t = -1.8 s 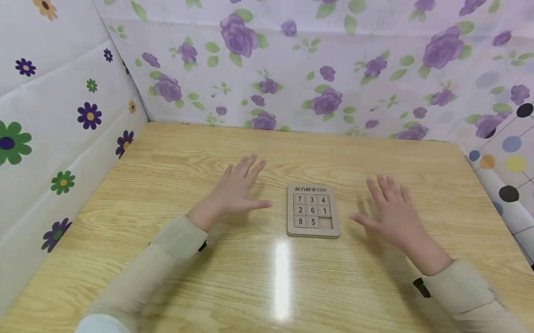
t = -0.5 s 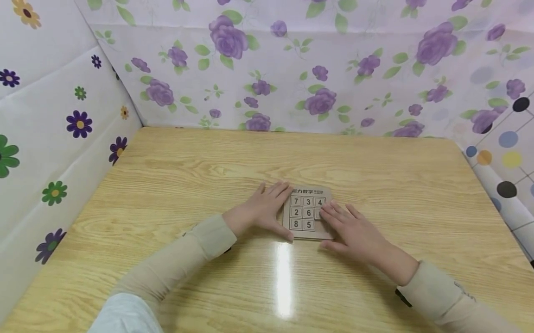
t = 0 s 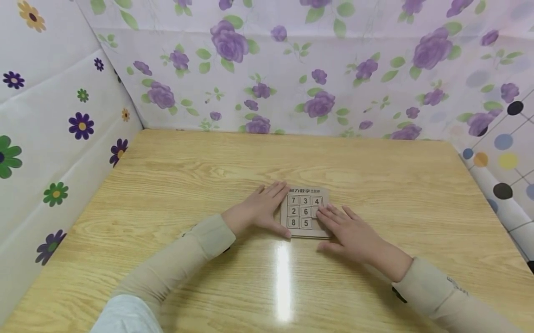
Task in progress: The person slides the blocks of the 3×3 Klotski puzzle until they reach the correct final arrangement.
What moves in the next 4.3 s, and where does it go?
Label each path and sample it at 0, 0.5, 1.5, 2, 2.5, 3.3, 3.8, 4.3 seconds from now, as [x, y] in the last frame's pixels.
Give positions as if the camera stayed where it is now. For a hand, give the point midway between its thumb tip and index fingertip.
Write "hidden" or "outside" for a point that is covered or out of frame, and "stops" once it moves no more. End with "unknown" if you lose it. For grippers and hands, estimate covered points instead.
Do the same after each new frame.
wooden tile numbered 4: [317, 202] [317, 202] [316, 204] [317, 213] hidden hidden [317, 212] [317, 212]
wooden tile numbered 3: [305, 201] [305, 201] [305, 201] [305, 201] [305, 201] [314, 201] stops
right hand: [312, 227] [313, 237] [309, 217] [311, 227] [307, 216] [307, 214] [314, 214] [294, 213]

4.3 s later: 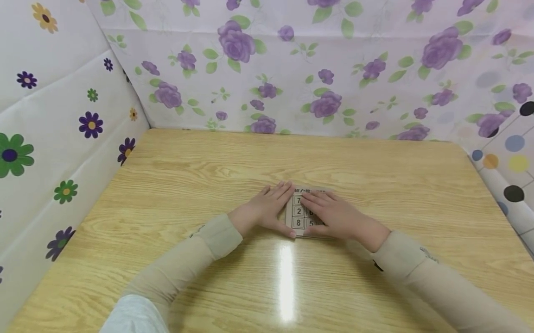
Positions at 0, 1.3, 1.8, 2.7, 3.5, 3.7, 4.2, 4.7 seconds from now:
wooden tile numbered 7: [299, 201] [301, 201] [310, 201] hidden [310, 201] stops
wooden tile numbered 8: [299, 223] [299, 223] [299, 223] [299, 223] [299, 223] [298, 223] [298, 213] [298, 211]
right hand: [299, 213] [298, 216] [307, 217] [298, 221] [295, 235] [296, 241] [295, 230] [300, 232]

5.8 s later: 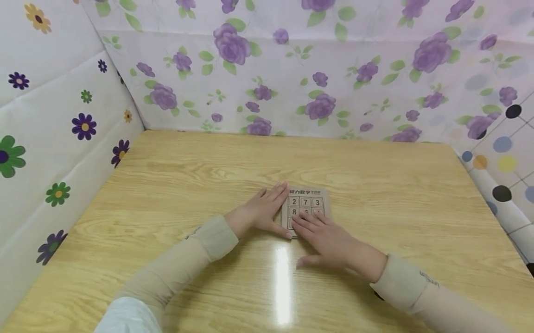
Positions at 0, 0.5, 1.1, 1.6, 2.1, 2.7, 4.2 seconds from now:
wooden tile numbered 1: hidden [317, 224] [311, 225] [306, 225] stops
wooden tile numbered 4: [318, 213] [318, 213] [318, 213] [317, 213] [317, 218] [318, 225] [319, 225]
wooden tile numbered 3: [317, 203] [317, 203] [317, 203] [317, 203] [317, 203] [317, 203] [318, 214]
right hand: [291, 239] [310, 237] unknown

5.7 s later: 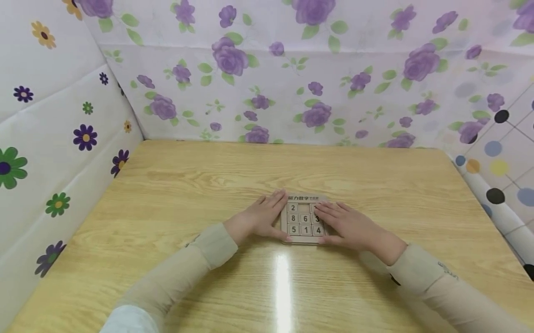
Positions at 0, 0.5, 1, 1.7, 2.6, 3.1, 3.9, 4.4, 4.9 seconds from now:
wooden tile numbered 2: [293, 207] [294, 207] [302, 207] stops
wooden tile numbered 8: [294, 218] [294, 218] [294, 218] [294, 218] [293, 208] stops
wooden tile numbered 5: [294, 229] [294, 229] [294, 229] [294, 229] [294, 229] [294, 229] [294, 219] stops
right hand: [311, 222] [291, 223] [294, 222] [294, 234] [289, 226] [292, 243] [292, 235] [303, 243] [297, 245]

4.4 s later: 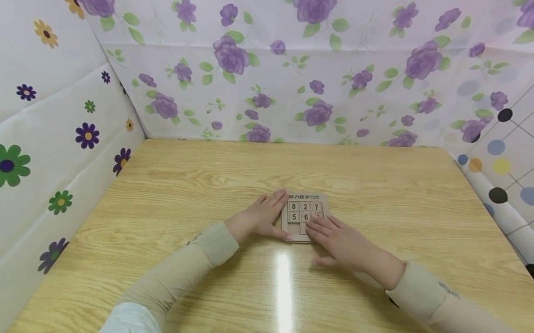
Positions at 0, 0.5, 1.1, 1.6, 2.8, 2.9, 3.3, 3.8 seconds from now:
wooden tile numbered 1: [305, 228] [298, 228] [294, 228] stops
wooden tile numbered 4: hidden hidden hidden [318, 230] [306, 229] stops
wooden tile numbered 3: [317, 217] [317, 217] [317, 217] [317, 217] [317, 217] [317, 218] [318, 221] [319, 229]
right hand: [304, 242] [297, 244] [300, 240] [317, 240] [311, 232] [313, 230] [315, 233] [316, 244]

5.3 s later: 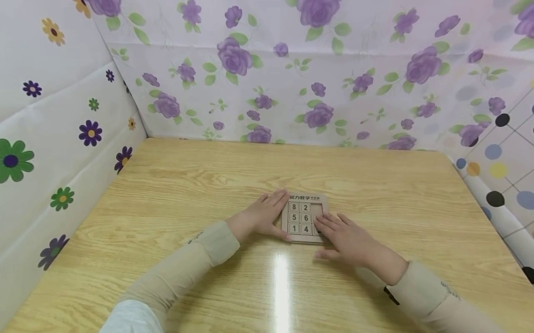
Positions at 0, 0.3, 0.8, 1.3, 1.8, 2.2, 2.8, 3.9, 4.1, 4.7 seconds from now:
wooden tile numbered 2: [305, 207] [305, 207] [311, 208] [316, 208] hidden hidden hidden hidden [316, 209] [316, 209]
wooden tile numbered 8: [294, 207] [294, 207] [294, 207] [294, 207] [294, 207] [294, 207] [305, 208] stops

